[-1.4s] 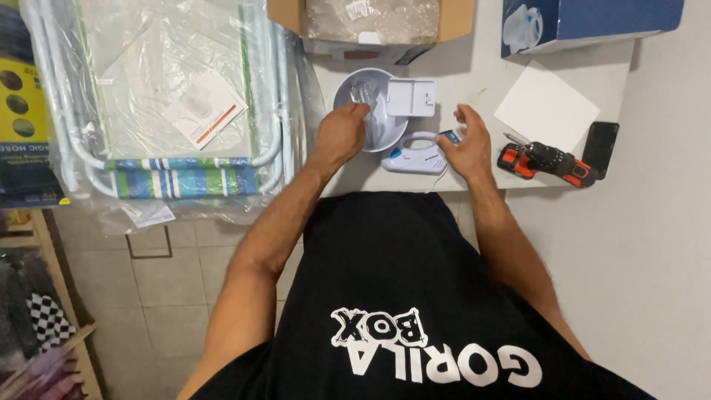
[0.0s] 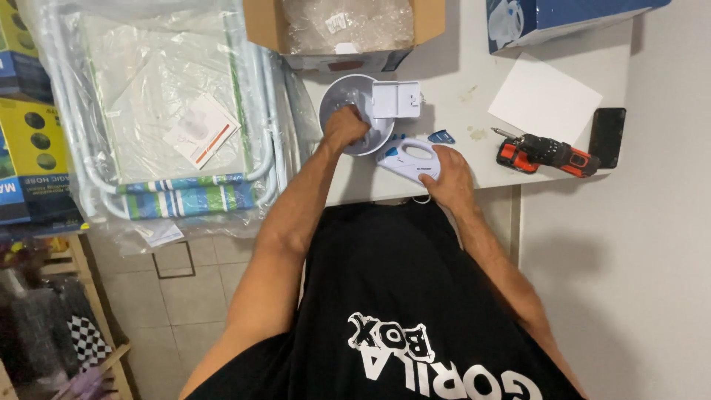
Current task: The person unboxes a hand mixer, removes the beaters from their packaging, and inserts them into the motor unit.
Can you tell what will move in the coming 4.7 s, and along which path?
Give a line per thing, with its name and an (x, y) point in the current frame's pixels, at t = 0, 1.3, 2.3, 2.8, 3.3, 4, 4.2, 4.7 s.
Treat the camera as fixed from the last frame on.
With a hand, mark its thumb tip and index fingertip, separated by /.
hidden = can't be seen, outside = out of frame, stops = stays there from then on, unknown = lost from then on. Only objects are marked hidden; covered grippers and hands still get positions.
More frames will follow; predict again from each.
small clear plastic bag: (358, 113) (388, 130) (350, 135) (366, 143) (369, 154) stops
metal whisk beater: hidden (346, 118) (301, 122) (316, 118) (364, 127) (362, 136) (370, 142) (381, 145)
metal whisk beater: hidden (346, 118) (301, 122) (316, 118) (364, 127) (362, 136) (370, 142) (381, 145)
left hand: (361, 125)/(360, 125) (342, 149)/(346, 155) (314, 126)/(318, 128) (320, 130)/(326, 123) (344, 128)/(349, 120) (342, 127)/(345, 132) (341, 130)/(345, 139) (338, 123)/(339, 114)
right hand: (422, 177)/(434, 147) (438, 168)/(467, 93) (411, 107)/(418, 113) (398, 154)/(385, 139) (356, 146)/(345, 117) (363, 155)/(351, 117) (361, 167)/(352, 127) (354, 180)/(350, 145)

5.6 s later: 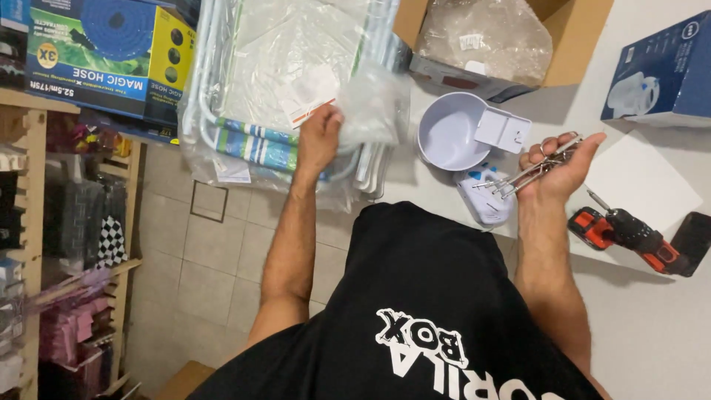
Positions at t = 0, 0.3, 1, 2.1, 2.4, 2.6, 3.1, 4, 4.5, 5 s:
small clear plastic bag: (370, 108) (316, 86) (316, 86) (316, 86) (332, 70) (385, 91) (450, 109) (455, 135) stops
metal whisk beater: (531, 173) (516, 174) (466, 172) (443, 216) (447, 217) (461, 217) (465, 220) (489, 207) (440, 210) (457, 214)
metal whisk beater: (531, 177) (516, 178) (467, 176) (443, 219) (447, 220) (460, 219) (465, 222) (485, 208) (434, 209) (437, 208)
metal spiral dough hook: (537, 169) (519, 171) (466, 172) (444, 212) (449, 212) (463, 211) (471, 214) (499, 202) (448, 208) (460, 213)
left hand: (337, 120)/(341, 123) (311, 118)/(292, 104) (454, 191)/(454, 198) (325, 93)/(313, 83) (333, 98)/(330, 80) (372, 91)/(370, 90) (434, 111)/(439, 101) (475, 187)/(472, 188) (451, 207)/(455, 207) (452, 205)/(471, 202)
right hand: (603, 139)/(562, 145) (573, 136)/(535, 143) (486, 161)/(484, 158) (448, 238)/(454, 232) (450, 240)/(457, 234) (459, 237)/(466, 234) (466, 241)/(469, 236) (470, 217)/(478, 215) (442, 217)/(438, 217) (462, 221)/(464, 215)

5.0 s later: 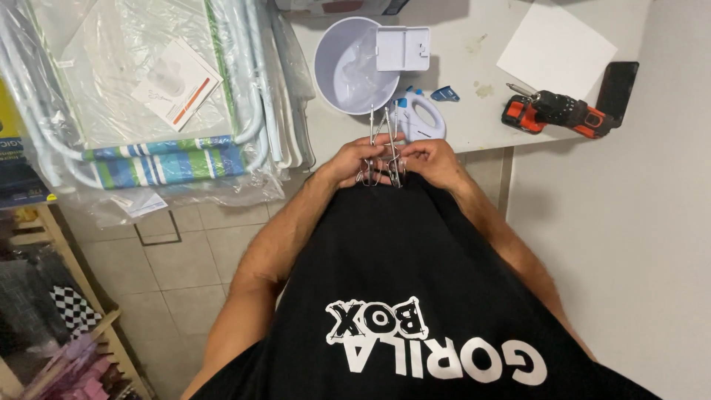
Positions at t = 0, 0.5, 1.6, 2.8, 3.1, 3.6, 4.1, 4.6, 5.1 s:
metal whisk beater: (391, 156) (379, 157) (400, 147) (388, 153) (388, 151) (387, 150) (387, 148) (381, 152) (374, 152)
metal whisk beater: (370, 157) (373, 157) (372, 148) (383, 150) (384, 147) (384, 151) (383, 149) (378, 153) (370, 153)
metal spiral dough hook: (394, 153) (404, 145) (441, 120) (429, 130) (437, 128) (439, 131) (448, 123) (443, 119) (422, 135)
metal spiral dough hook: hidden hidden (376, 137) (395, 142) (401, 136) (400, 138) (405, 133) (401, 138) (394, 136)
left hand: (383, 149)/(401, 137) (389, 145)/(410, 146) (395, 157)/(405, 139) (393, 171)/(399, 156) (392, 163)/(400, 147) (386, 165)/(403, 136) (383, 169)/(394, 140) (378, 168)/(385, 151) (375, 166)/(380, 141)
right hand: (399, 160)/(399, 153) (411, 130)/(416, 136) (435, 118)/(442, 121) (404, 114)/(407, 123) (418, 104)/(415, 115) (410, 118)/(411, 122) (424, 103)/(421, 114) (419, 110)/(421, 126) (423, 102)/(409, 120)

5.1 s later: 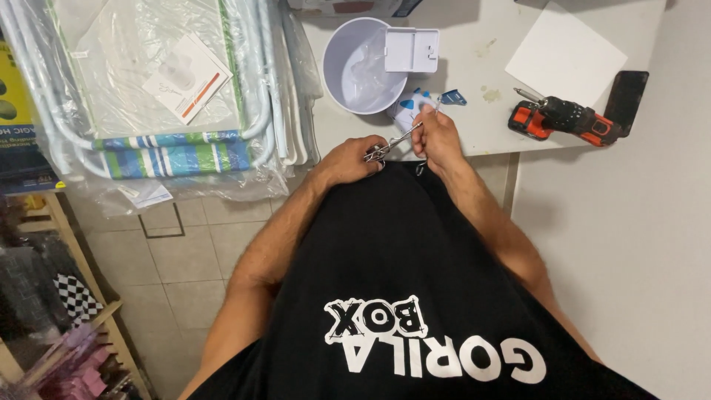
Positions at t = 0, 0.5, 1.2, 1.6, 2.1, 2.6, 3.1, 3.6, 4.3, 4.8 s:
white hand mixer with blue buttons: (414, 116) (414, 116) (414, 116) (414, 116) (414, 116) (414, 116) (417, 127) (446, 180) (607, 385) (596, 375)
metal whisk beater: (379, 153) (365, 163) (332, 176) (319, 192) (350, 176) (376, 177) (356, 163) (383, 168) (498, 283) (514, 302)
metal whisk beater: (375, 154) (361, 165) (332, 180) (316, 194) (348, 180) (373, 180) (354, 165) (382, 169) (500, 285) (513, 305)
metal spiral dough hook: (428, 139) (414, 147) (399, 150) (361, 149) (348, 132) stops
metal spiral dough hook: (400, 139) (385, 150) (362, 135) (339, 127) (336, 113) stops
left hand: (380, 168)/(386, 143) (371, 181)/(377, 160) (335, 199)/(336, 180) (325, 214)/(328, 187) (354, 196)/(355, 169) (383, 191)/(383, 183) (367, 186)/(358, 182) (380, 173)/(376, 184) (494, 291)/(491, 287) (504, 307)/(486, 308)
right hand: (430, 106)/(415, 123) (403, 119)/(399, 134) (388, 130)/(383, 135) (358, 127)/(362, 125) (383, 146)/(373, 135) (396, 130)/(393, 129) (429, 119)/(429, 104) (471, 141)/(462, 152) (579, 255)/(543, 256) (575, 265)/(551, 263)

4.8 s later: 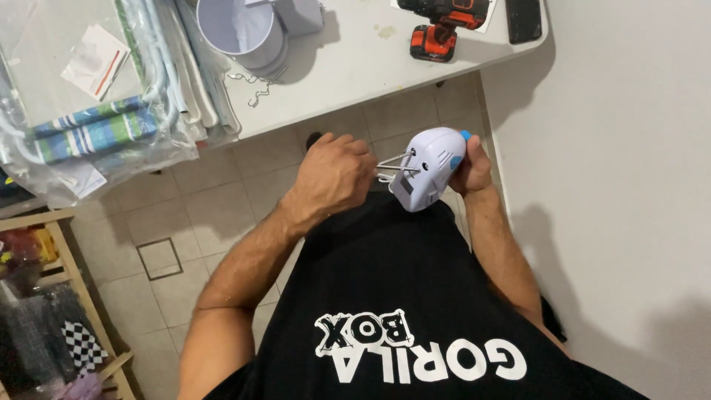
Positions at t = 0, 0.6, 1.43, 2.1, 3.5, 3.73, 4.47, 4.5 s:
white hand mixer with blue buttons: (429, 168) (437, 178) (443, 186) (444, 186) (452, 151) (450, 150) (450, 163) (450, 163)
metal whisk beater: (384, 163) (396, 183) (383, 188) (393, 185) (399, 108) (392, 112) (413, 137) (413, 137)
metal whisk beater: (386, 168) (398, 187) (387, 192) (378, 168) (363, 181) (377, 167) (414, 163) (415, 163)
left hand: (373, 170)/(358, 178) (390, 191)/(399, 176) (336, 202)/(422, 168) (390, 198)/(395, 177) (364, 206)/(364, 175) (369, 173)/(370, 160) (409, 152)/(408, 160) (409, 153)/(408, 160)
right hand: (476, 137)/(455, 146) (474, 150)/(457, 165) (493, 143)/(462, 166) (494, 149)/(472, 166) (509, 128)/(471, 149) (504, 124)/(468, 145) (505, 133)/(465, 126) (505, 133)/(465, 125)

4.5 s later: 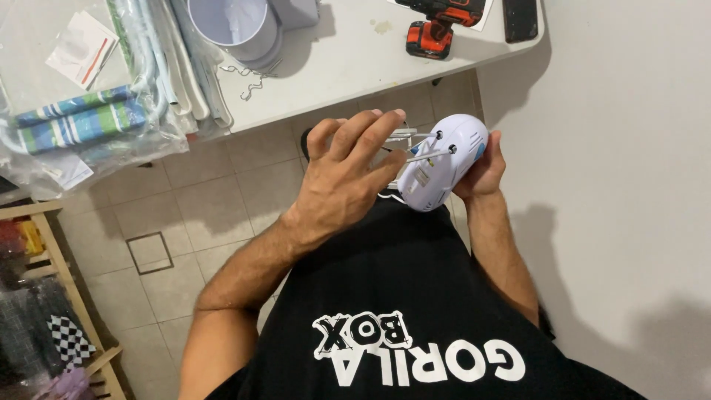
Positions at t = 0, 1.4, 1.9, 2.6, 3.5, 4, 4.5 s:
white hand mixer with blue buttons: (443, 162) (441, 162) (441, 160) (446, 159) (448, 157) (413, 138) (484, 125)
metal whisk beater: (407, 136) (389, 142) (380, 140) (379, 141) (370, 133) (355, 79) (432, 47)
metal whisk beater: (405, 162) (396, 178) (386, 174) (379, 163) (376, 152) (346, 88) (426, 60)
left hand: (400, 152)/(399, 159) (388, 186)/(384, 166) (386, 182)/(376, 162) (382, 174)/(359, 153) (386, 165)/(369, 146) (340, 117)/(300, 81) (388, 198)/(393, 182)
right hand: (498, 134)/(458, 125) (496, 127)/(459, 132) (498, 130)/(460, 145) (500, 128)/(471, 151) (498, 123)/(466, 150) (461, 136)/(430, 133) (549, 143)/(513, 138)

